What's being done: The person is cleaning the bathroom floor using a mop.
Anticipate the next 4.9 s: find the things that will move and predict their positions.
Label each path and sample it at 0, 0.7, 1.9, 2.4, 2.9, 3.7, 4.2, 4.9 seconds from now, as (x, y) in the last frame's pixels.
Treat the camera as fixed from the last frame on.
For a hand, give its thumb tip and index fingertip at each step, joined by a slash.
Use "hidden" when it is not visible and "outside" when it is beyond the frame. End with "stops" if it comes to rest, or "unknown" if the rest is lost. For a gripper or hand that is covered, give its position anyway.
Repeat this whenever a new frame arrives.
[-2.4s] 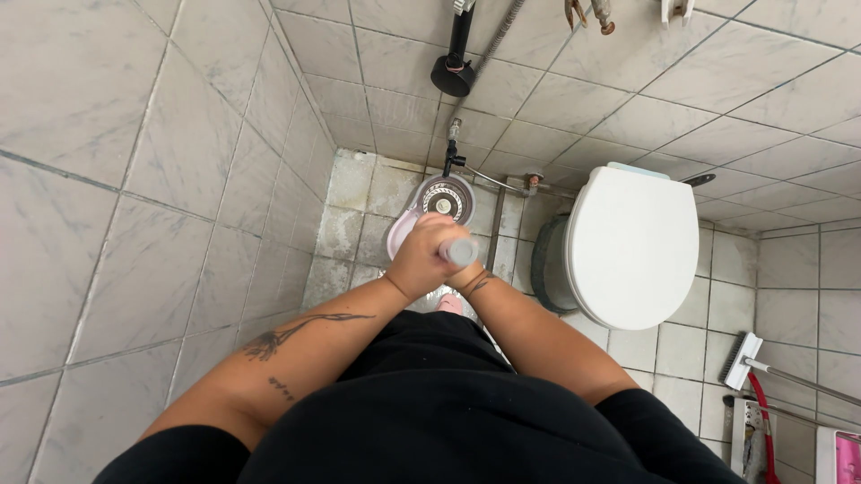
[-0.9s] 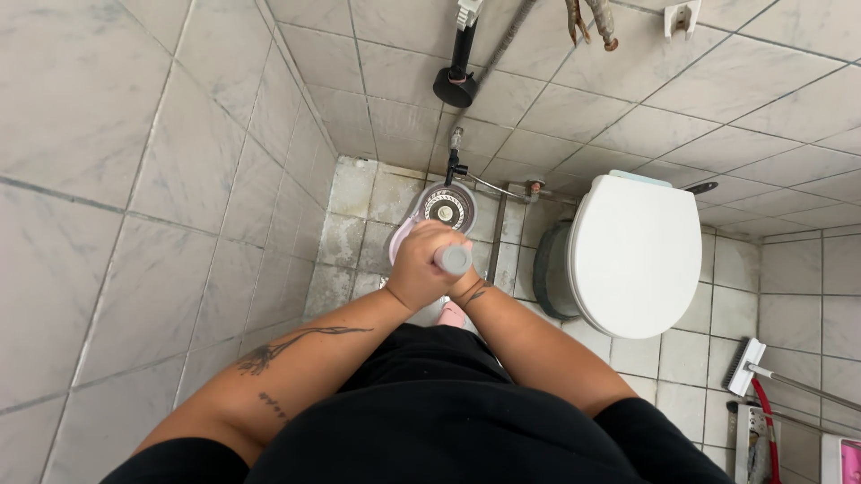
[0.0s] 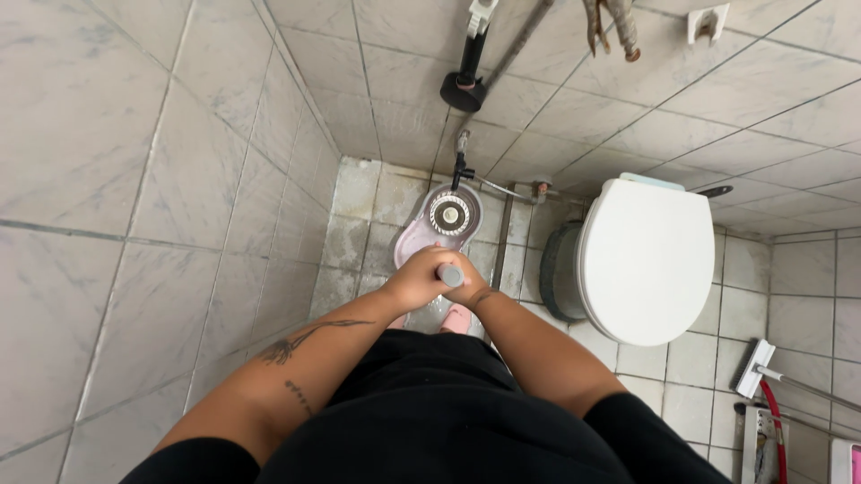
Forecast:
pink-handled spin mop: (448, 274) (484, 282) (480, 277) (481, 266) (468, 275) (487, 366) (590, 369) (521, 321)
left hand: (462, 283)/(451, 278) (466, 290)/(469, 254) (403, 294)/(412, 280) (404, 302)/(414, 290) (408, 302)/(418, 286) (462, 316)/(464, 272) (523, 329)/(522, 320) (500, 312)/(497, 300)
right hand: (429, 275)/(422, 266) (493, 238)/(506, 266) (516, 241)/(526, 263) (507, 234)/(520, 252) (462, 259)/(471, 276) (575, 353)/(585, 376) (731, 470)/(730, 463) (547, 330)/(538, 345)

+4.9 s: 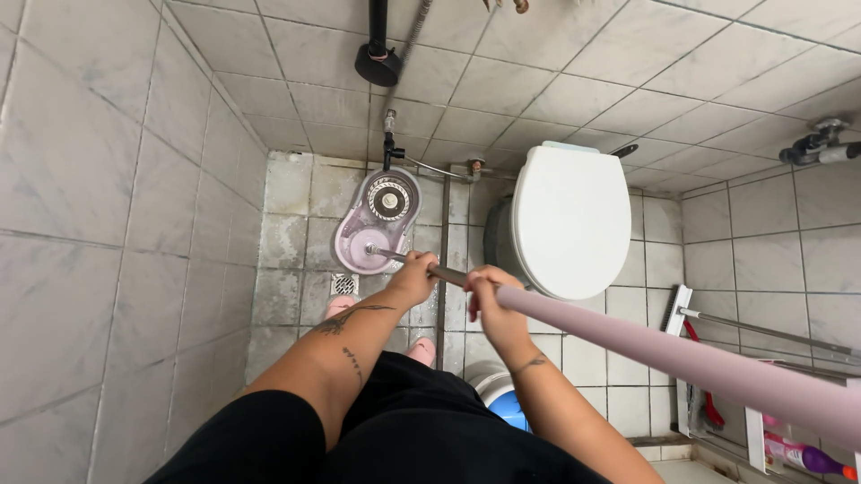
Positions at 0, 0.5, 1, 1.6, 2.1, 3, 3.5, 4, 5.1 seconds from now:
pink-handled spin mop: (455, 277) (549, 263) (585, 285) (523, 237) (491, 186) (474, 111) (467, 111) (487, 111) (508, 88)
left hand: (438, 277)/(434, 265) (514, 263)/(510, 256) (533, 271)/(538, 262) (491, 234)/(494, 226) (470, 199)/(470, 188) (518, 89)/(514, 83) (470, 129)/(470, 127) (485, 134)/(486, 124) (497, 112)/(498, 108)
right hand: (473, 275)/(467, 291) (641, 257)/(634, 283) (682, 307)/(671, 327) (582, 233)/(573, 257) (527, 158)/(516, 178) (429, 140)/(439, 125) (455, 89)/(470, 77) (469, 71)/(478, 93) (474, 31)/(492, 70)

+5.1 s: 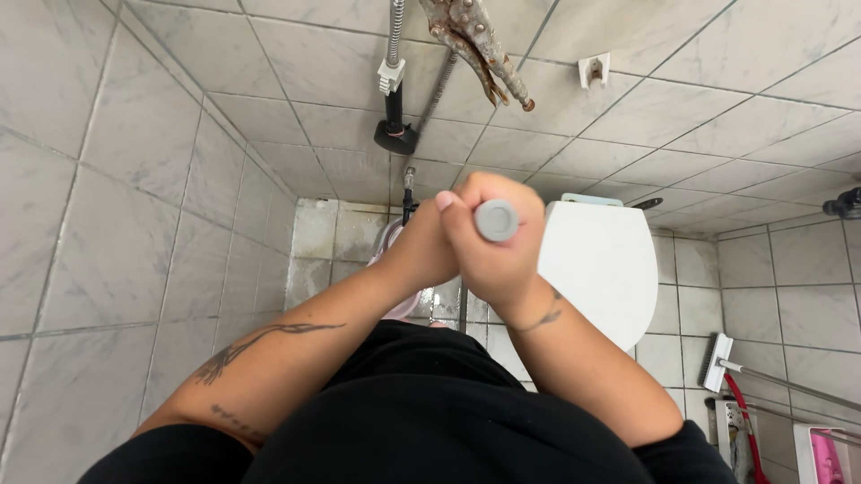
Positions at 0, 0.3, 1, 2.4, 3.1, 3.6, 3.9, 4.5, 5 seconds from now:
pink-handled spin mop: (490, 221) (442, 234) (472, 188) (431, 235) (419, 241) (435, 227) (445, 228) (426, 245) (460, 217)
left hand: (487, 226)/(488, 220) (445, 242)/(447, 237) (480, 214)/(486, 192) (445, 234)/(448, 225) (432, 243)/(431, 241) (447, 230)/(451, 221) (457, 238)/(461, 223) (435, 244)/(439, 232) (470, 230)/(471, 219)
right hand: (446, 195)/(465, 227) (411, 224)/(430, 238) (418, 171)/(444, 209) (430, 223)/(427, 244) (420, 243)/(418, 258) (443, 217)/(432, 241) (452, 215)/(439, 238) (430, 247)/(424, 256) (476, 205)/(451, 229)

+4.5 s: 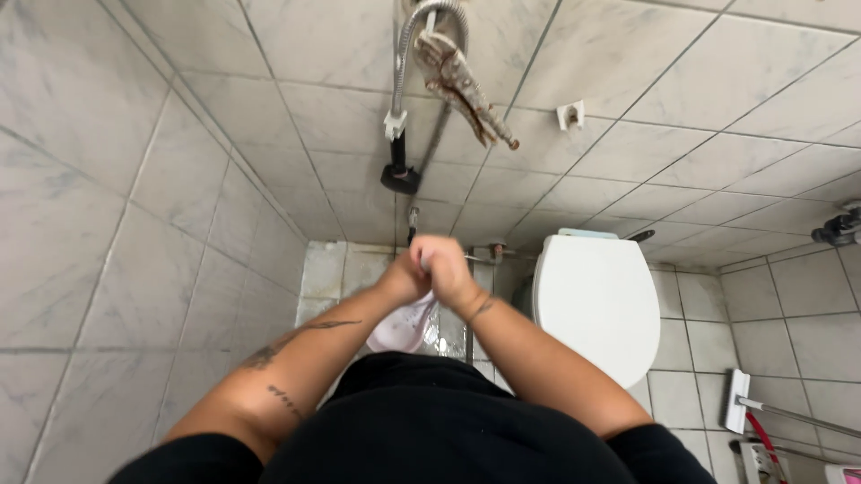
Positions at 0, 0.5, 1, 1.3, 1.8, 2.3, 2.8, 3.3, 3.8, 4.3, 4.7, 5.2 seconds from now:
pink-handled spin mop: (425, 262) (452, 227) (429, 251) (429, 252) (379, 267) (354, 286) (359, 329) (337, 343) (265, 392) (256, 363) (338, 321) (554, 392)
left hand: (435, 265)/(439, 254) (462, 243)/(463, 233) (443, 258)/(438, 259) (442, 262)/(435, 269) (407, 264)/(396, 269) (365, 261)/(371, 278) (374, 307)/(372, 324) (318, 383)/(289, 352) (298, 341)/(329, 324) (301, 347)/(305, 330) (347, 326)/(349, 327) (504, 416)/(516, 401)
right hand: (427, 257)/(422, 267) (460, 209)/(442, 233) (429, 240)/(425, 255) (428, 245)/(424, 257) (398, 284)/(400, 257) (434, 333)/(431, 327) (416, 291)/(414, 299) (350, 311)/(349, 313) (270, 355)/(302, 328) (267, 352)/(256, 359) (361, 319)/(338, 325) (525, 387)/(507, 394)

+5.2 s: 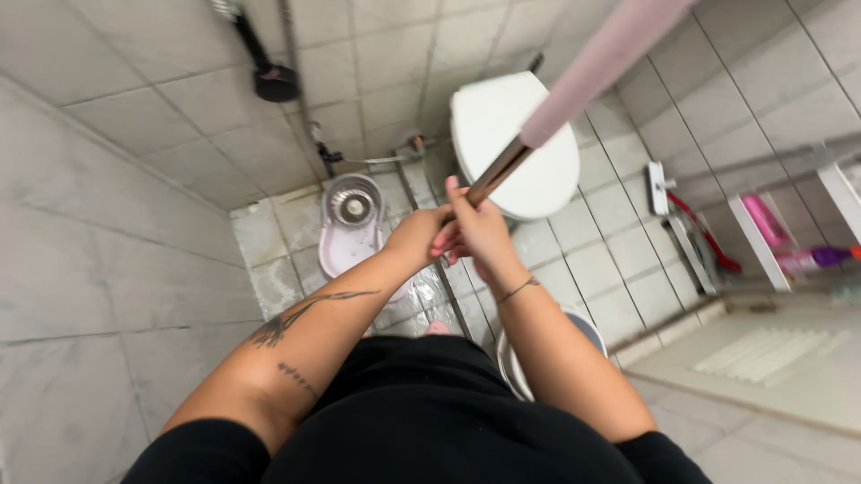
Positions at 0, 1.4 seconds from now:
pink-handled spin mop: (484, 186) (552, 451)
left hand: (455, 233)/(462, 220) (566, 465)/(583, 454)
right hand: (452, 180)/(445, 203) (504, 402)/(520, 399)

